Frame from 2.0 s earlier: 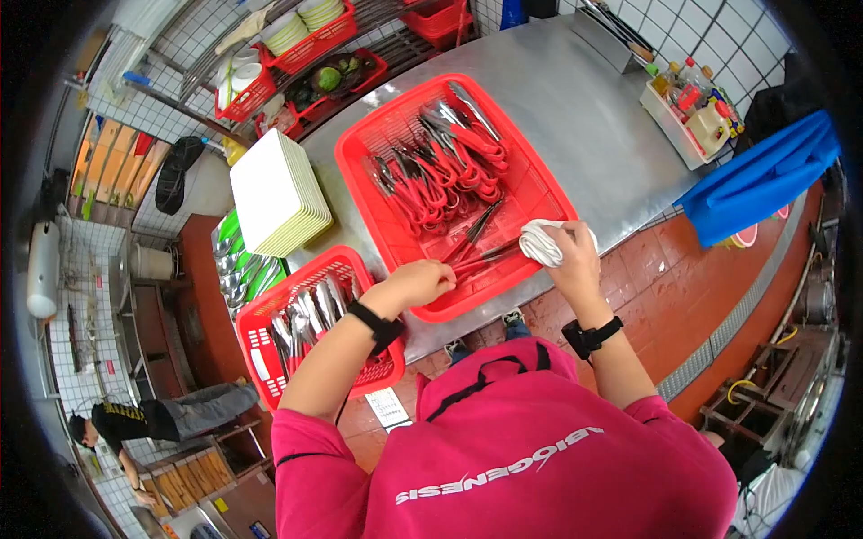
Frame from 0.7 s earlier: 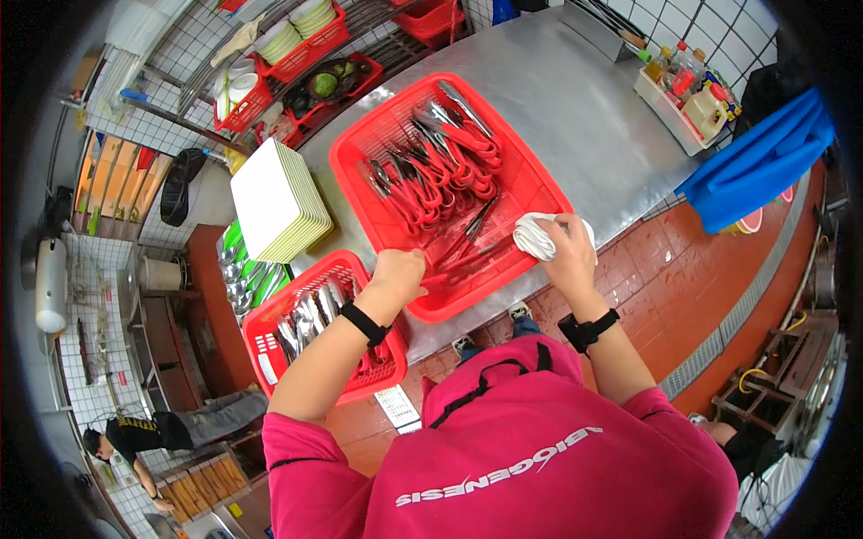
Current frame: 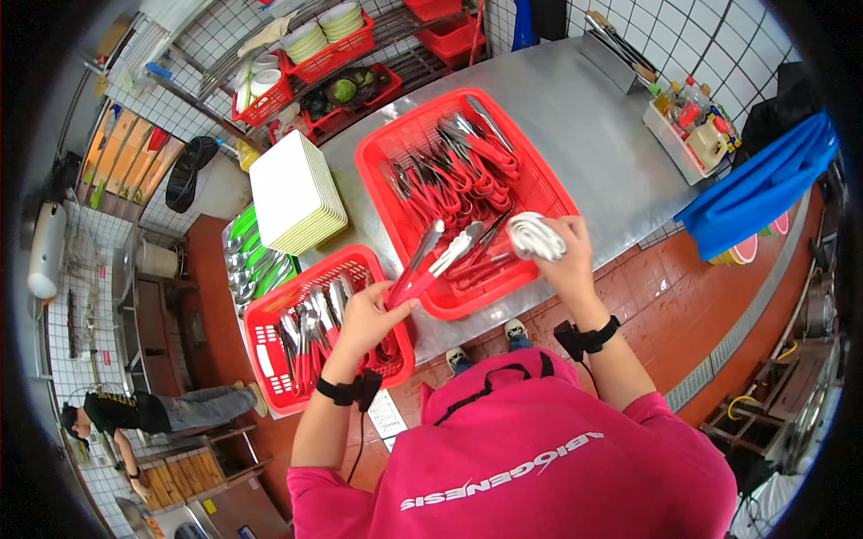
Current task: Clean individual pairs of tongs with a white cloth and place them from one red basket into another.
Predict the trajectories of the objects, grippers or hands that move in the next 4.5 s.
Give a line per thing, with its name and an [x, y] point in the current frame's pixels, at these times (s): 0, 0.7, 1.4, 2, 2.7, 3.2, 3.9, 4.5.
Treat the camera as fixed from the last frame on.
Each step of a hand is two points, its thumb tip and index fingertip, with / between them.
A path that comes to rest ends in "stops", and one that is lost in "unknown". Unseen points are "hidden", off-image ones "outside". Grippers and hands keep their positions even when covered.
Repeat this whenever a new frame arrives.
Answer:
white cloth: [535, 237] [471, 264] [494, 242] [480, 223] [448, 264] [526, 252] [521, 257] [534, 247]
red-handled metal tongs: [426, 267] [428, 285] [405, 294] [412, 299] [414, 312] [269, 339] [289, 348] hidden
left hand: [414, 303]/[395, 289] [417, 333]/[420, 316] [374, 318]/[417, 321] [375, 321]/[419, 342] [374, 332]/[420, 363] [276, 361]/[289, 357] [303, 371]/[295, 374] [305, 331]/[301, 322]
right hand: [528, 253]/[540, 220] [479, 274]/[469, 249] [497, 257]/[496, 221] [489, 233]/[482, 200] [461, 275]/[446, 244] [532, 263]/[528, 231] [529, 275]/[519, 243] [541, 263]/[536, 229]

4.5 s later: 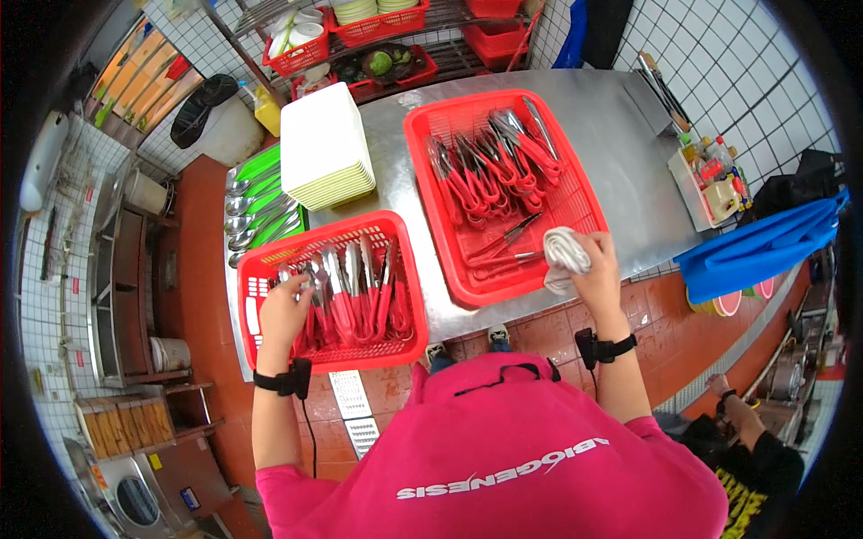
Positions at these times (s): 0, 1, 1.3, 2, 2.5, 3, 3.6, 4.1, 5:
white cloth: [565, 252] [567, 260] [566, 260] [547, 245] [544, 213] [486, 255] [557, 220] [526, 252] [553, 266]
red-handled metal tongs: [504, 240] [508, 235] [506, 236] [499, 234] [473, 273] [474, 289] [451, 275] [436, 280] [282, 303]
left hand: [309, 290]/[305, 280] [474, 273]/[481, 268] [473, 278]/[477, 268] [479, 272]/[481, 261] [447, 319]/[455, 300] [451, 333]/[463, 314] [415, 317]/[433, 291] [397, 322]/[413, 295] [284, 327]/[275, 319]
right hand: [566, 268]/[572, 235] [567, 270]/[571, 246] [566, 270]/[570, 246] [543, 259]/[553, 228] [546, 226]/[554, 194] [506, 270]/[505, 245] [560, 227]/[566, 194] [538, 264]/[528, 240] [553, 277]/[556, 253]

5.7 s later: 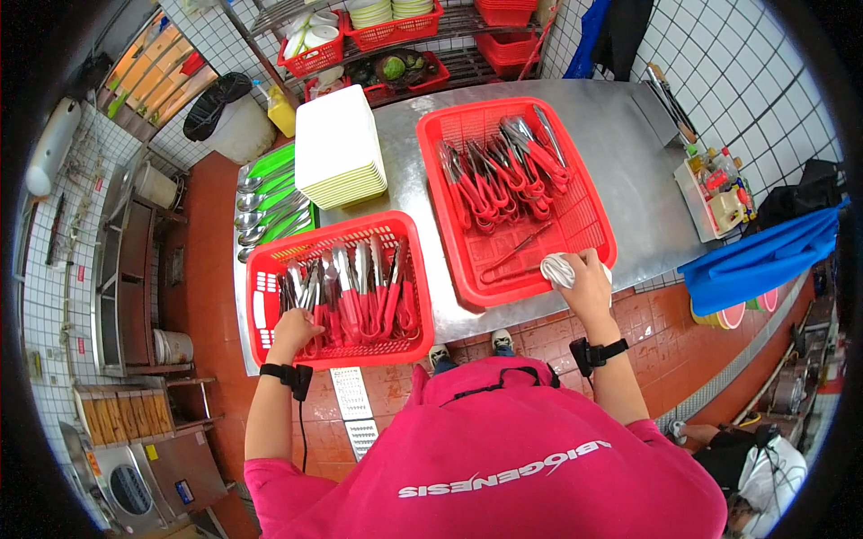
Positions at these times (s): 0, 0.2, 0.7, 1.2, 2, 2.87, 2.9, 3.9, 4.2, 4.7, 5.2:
left hand: [321, 330]/[308, 326] [325, 327]/[313, 326] [333, 341]/[324, 332] [314, 316]/[303, 323] [307, 307]/[302, 315] [338, 326]/[323, 326] [338, 325]/[323, 325] [337, 317]/[330, 320] [330, 315]/[319, 315] [332, 304]/[334, 315] [340, 314]/[336, 325]

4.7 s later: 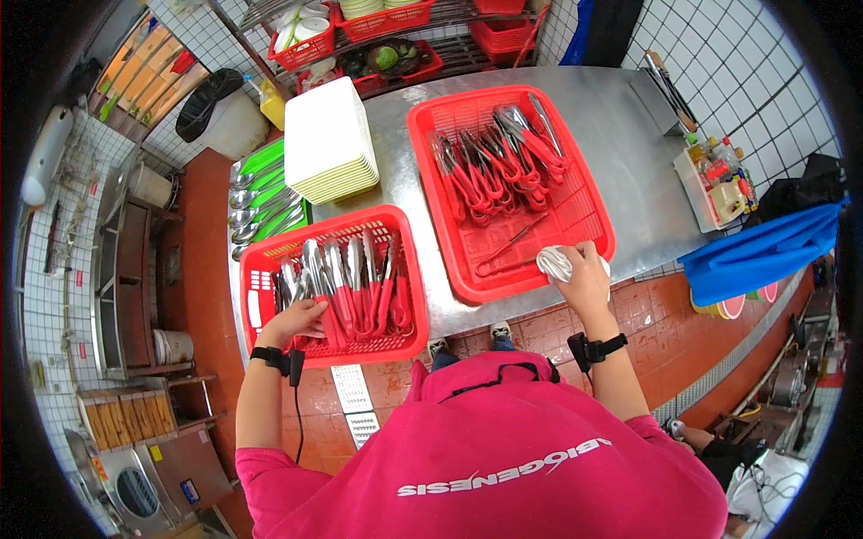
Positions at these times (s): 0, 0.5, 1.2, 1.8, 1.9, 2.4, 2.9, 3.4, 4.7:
red-handled metal tongs: hidden hidden [293, 292] [302, 309] [304, 310] [298, 309] [306, 296] [302, 291] hidden
left hand: [326, 301]/[328, 312] [333, 311]/[330, 322] [296, 307]/[300, 316] [300, 323]/[307, 331] [302, 322]/[309, 329] [293, 323]/[300, 326] [326, 307]/[325, 317] [319, 312]/[318, 324] [511, 197]/[503, 182]

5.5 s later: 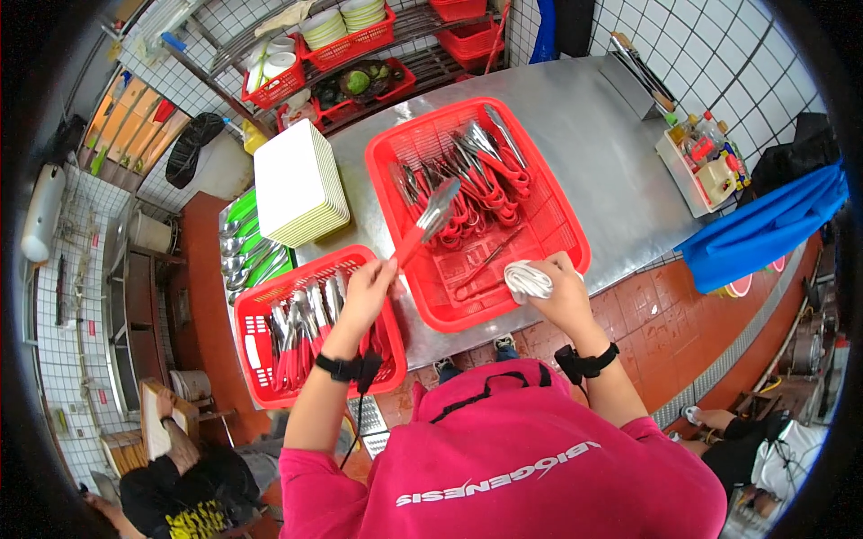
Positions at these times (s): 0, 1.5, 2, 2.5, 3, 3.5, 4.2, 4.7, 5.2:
white cloth: [529, 280] [525, 250] [453, 300] [527, 263] [521, 285] [522, 283] [542, 276] [544, 280] [545, 288]
red-handled metal tongs: [422, 229] [430, 307] [413, 302] [336, 314] [275, 337] [285, 348] [284, 350] hidden hidden
left hand: [392, 259]/[400, 274] [376, 349]/[396, 362] [382, 327]/[383, 343] [310, 350]/[326, 367] [273, 368]/[273, 375] [308, 377]/[301, 371] [355, 342]/[353, 327] [458, 292]/[461, 282] [462, 293]/[463, 282]
right hand: [526, 293]/[530, 265] [524, 259]/[526, 232] [465, 307]/[455, 280] [529, 275]/[527, 244] [526, 294]/[523, 268] [525, 293]/[523, 268] [542, 287]/[546, 258] [548, 289]/[549, 267] [544, 299]/[546, 274]

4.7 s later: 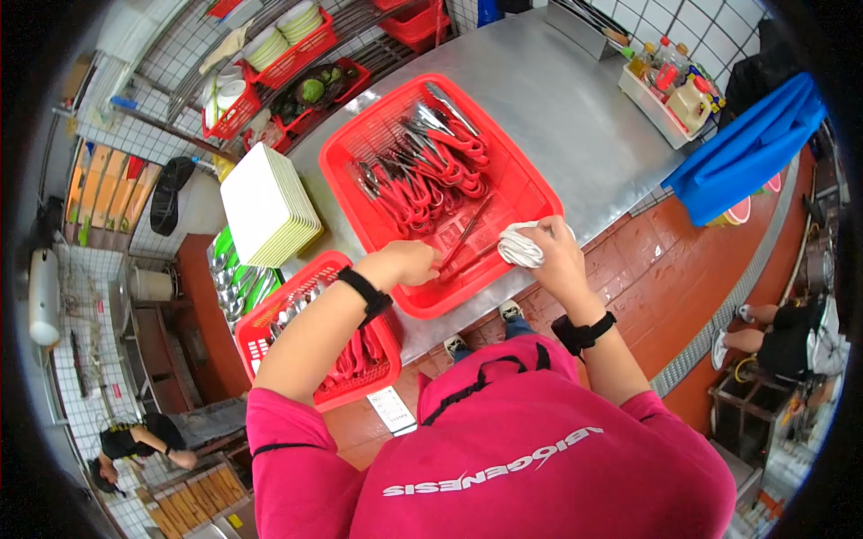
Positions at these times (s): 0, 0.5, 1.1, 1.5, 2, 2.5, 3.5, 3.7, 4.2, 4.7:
white cloth: [520, 247] [522, 255] [523, 256] [523, 252] [515, 239] [449, 279] [491, 223] [501, 219] [424, 286] [506, 237]
red-handled metal tongs: [464, 243] [469, 230] [467, 231] [461, 234] [426, 269] [415, 309] [413, 310] [391, 310] [379, 318] [329, 319]
left hand: [437, 276]/[440, 265] [448, 275]/[447, 264] [454, 275]/[445, 265] [450, 253]/[432, 238] [408, 307]/[420, 292] [400, 343]/[410, 323] [399, 362]/[388, 328] [382, 350]/[360, 320] [359, 351]/[361, 324] [330, 359]/[305, 345]
right hand: [527, 255]/[522, 232] [524, 267]/[520, 240] [527, 268]/[520, 241] [524, 264]/[520, 237] [516, 253]/[512, 224] [460, 281]/[441, 262] [495, 233]/[486, 201] [509, 228]/[498, 195] [444, 293]/[418, 271] [504, 252]/[501, 221]

